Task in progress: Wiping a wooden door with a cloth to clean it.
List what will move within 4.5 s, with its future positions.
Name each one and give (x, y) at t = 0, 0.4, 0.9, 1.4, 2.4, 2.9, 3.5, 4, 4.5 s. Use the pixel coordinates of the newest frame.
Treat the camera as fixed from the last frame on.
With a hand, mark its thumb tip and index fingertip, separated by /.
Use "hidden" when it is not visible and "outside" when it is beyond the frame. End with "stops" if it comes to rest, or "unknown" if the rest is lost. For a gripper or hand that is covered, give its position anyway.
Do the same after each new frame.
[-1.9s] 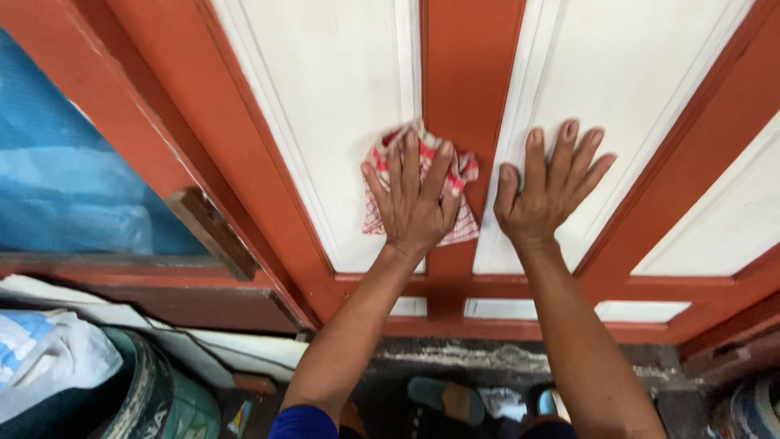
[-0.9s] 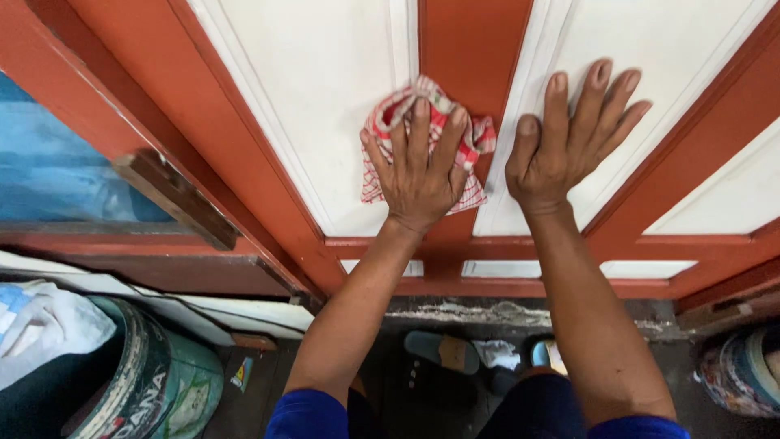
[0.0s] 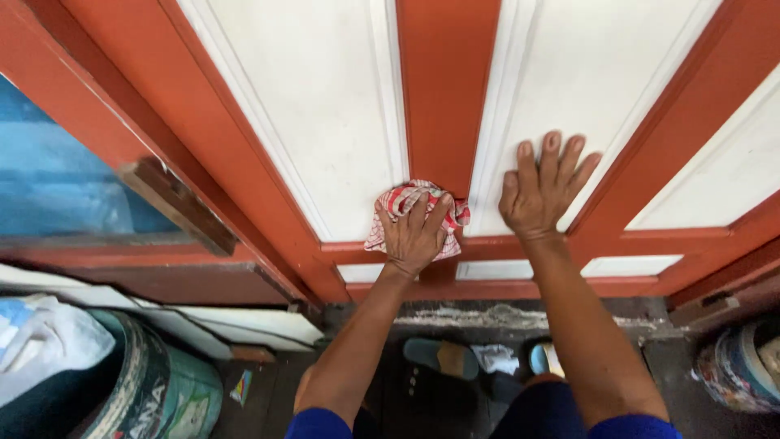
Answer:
red and white checkered cloth: (418, 217) (431, 83) (441, 77) (435, 203) (437, 196) (460, 77) (453, 183) (449, 252) (461, 209)
left hand: (443, 220)/(447, 196) (481, 90)/(484, 34) (479, 78)/(490, 27) (467, 209)/(469, 183) (467, 200)/(473, 168) (508, 79)/(509, 16) (487, 184)/(486, 154) (473, 254)/(474, 231) (498, 203)/(491, 173)
right hand: (513, 170)/(526, 138) (512, 170)/(523, 140) (507, 180)/(519, 149) (513, 179)/(524, 148) (512, 177)/(519, 149) (593, 152)/(620, 120) (596, 164)/(628, 123) (590, 170)/(620, 130) (575, 168)/(595, 130)

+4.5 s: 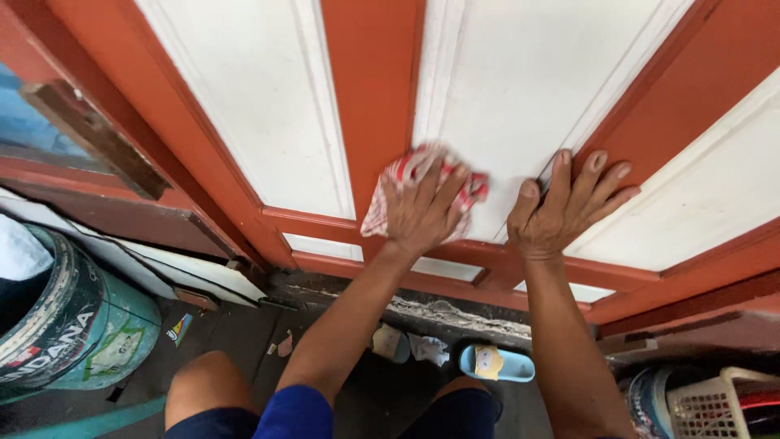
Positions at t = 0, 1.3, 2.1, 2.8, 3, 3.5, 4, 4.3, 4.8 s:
red and white checkered cloth: (424, 193) (438, 220) (498, 147) (487, 195) (457, 238) (448, 204) (461, 46) (437, 126) (406, 227)
left hand: (461, 197)/(460, 165) (460, 228)/(473, 204) (539, 159)/(557, 112) (517, 207)/(533, 177) (478, 252)/(496, 228) (475, 226)/(492, 196) (507, 63)/outside (466, 129)/(487, 92) (428, 236)/(443, 213)
right hand: (537, 181)/(565, 149) (603, 174)/(648, 150) (591, 175)/(630, 145) (589, 186)/(616, 155) (584, 187)/(613, 159) (586, 182)/(621, 152) (598, 183)/(640, 152) (602, 187)/(644, 157) (515, 171)/(545, 135)

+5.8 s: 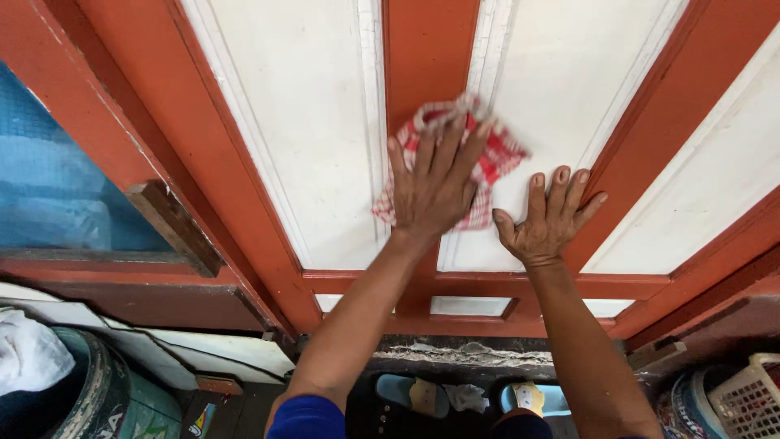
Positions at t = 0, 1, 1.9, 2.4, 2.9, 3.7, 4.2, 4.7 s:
red and white checkered cloth: (446, 163) (420, 282) (419, 163) (418, 186) (405, 258) (400, 240) (401, 148) (394, 248)
left hand: (470, 173)/(479, 130) (431, 283)/(438, 263) (432, 172)/(440, 131) (427, 196)/(437, 158) (417, 264)/(423, 239) (406, 241)/(418, 215) (415, 162)/(421, 121) (400, 245)/(412, 226)
right hand: (498, 210)/(540, 174) (499, 217)/(544, 180) (513, 210)/(558, 176) (514, 214)/(557, 177) (506, 221)/(549, 186) (460, 226)/(469, 201) stops

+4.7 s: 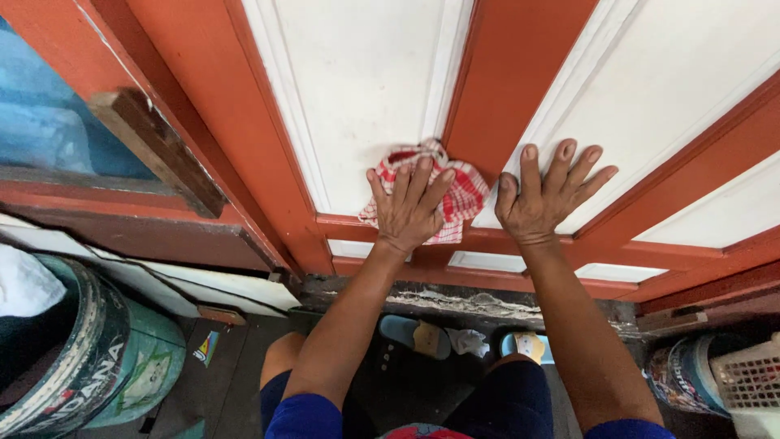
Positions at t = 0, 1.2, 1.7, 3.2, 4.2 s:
red and white checkered cloth: (424, 191) (423, 84) (401, 211) (366, 257) (365, 260)
left hand: (430, 189)/(449, 169) (431, 95)/(448, 43) (411, 207)/(425, 186) (381, 271)/(409, 254) (360, 278)/(352, 256)
right hand: (508, 173)/(529, 144) (507, 178)/(528, 146) (512, 177)/(537, 145) (413, 290)/(402, 280) (385, 282)/(371, 260)

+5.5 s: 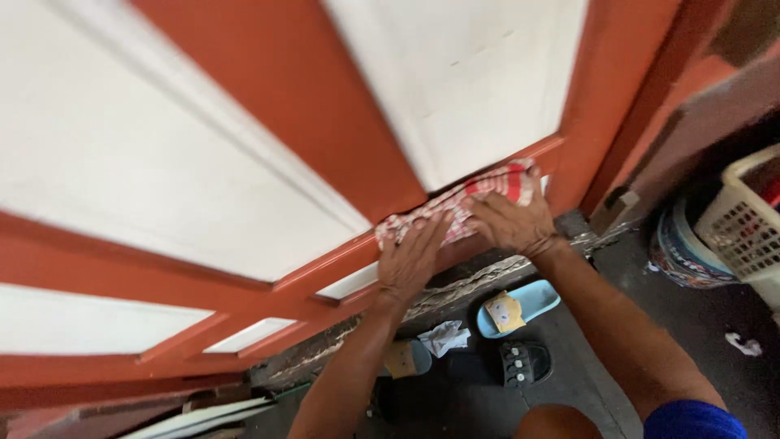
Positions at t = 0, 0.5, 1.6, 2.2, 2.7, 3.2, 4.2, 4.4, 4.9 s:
red and white checkered cloth: (458, 205) (538, 156) (368, 261) (263, 294) (216, 327) (259, 311) (417, 239) (463, 206) (514, 179)
left hand: (429, 239)/(447, 214) (508, 198)/(531, 164) (348, 295)/(354, 268) (260, 327)/(254, 300) (223, 344)/(203, 327) (261, 336)/(251, 311) (388, 270)/(402, 244) (422, 240)/(448, 213) (480, 215)/(506, 182)
right hand: (471, 228)/(462, 199) (534, 177)/(564, 141) (389, 263)/(382, 246) (295, 286)/(262, 291) (244, 318)/(205, 321) (293, 303)/(261, 302) (438, 250)/(437, 226) (468, 224)/(479, 189) (513, 197)/(545, 163)

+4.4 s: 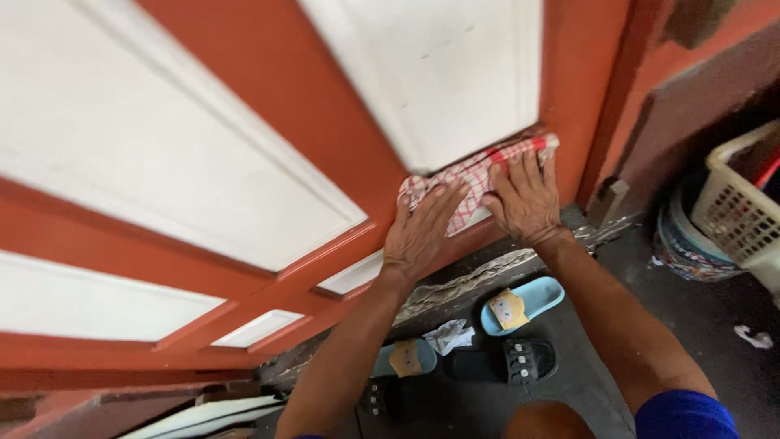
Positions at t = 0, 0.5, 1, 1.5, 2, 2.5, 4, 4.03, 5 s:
red and white checkered cloth: (477, 182) (526, 154) (501, 183) (399, 244) (312, 270) (217, 312) (305, 240) (301, 235) (326, 244)
left hand: (438, 216)/(464, 186) (493, 190)/(520, 155) (456, 221)/(483, 191) (371, 272)/(384, 250) (302, 303)/(303, 279) (227, 340)/(214, 313) (302, 267)/(286, 242) (299, 263)/(283, 238) (324, 268)/(316, 241)
right hand: (481, 201)/(491, 166) (525, 171)/(556, 137) (504, 197)/(528, 166) (418, 252)/(415, 231) (338, 280)/(311, 277) (235, 337)/(207, 322) (319, 253)/(312, 224) (317, 247)/(309, 219) (350, 247)/(329, 234)

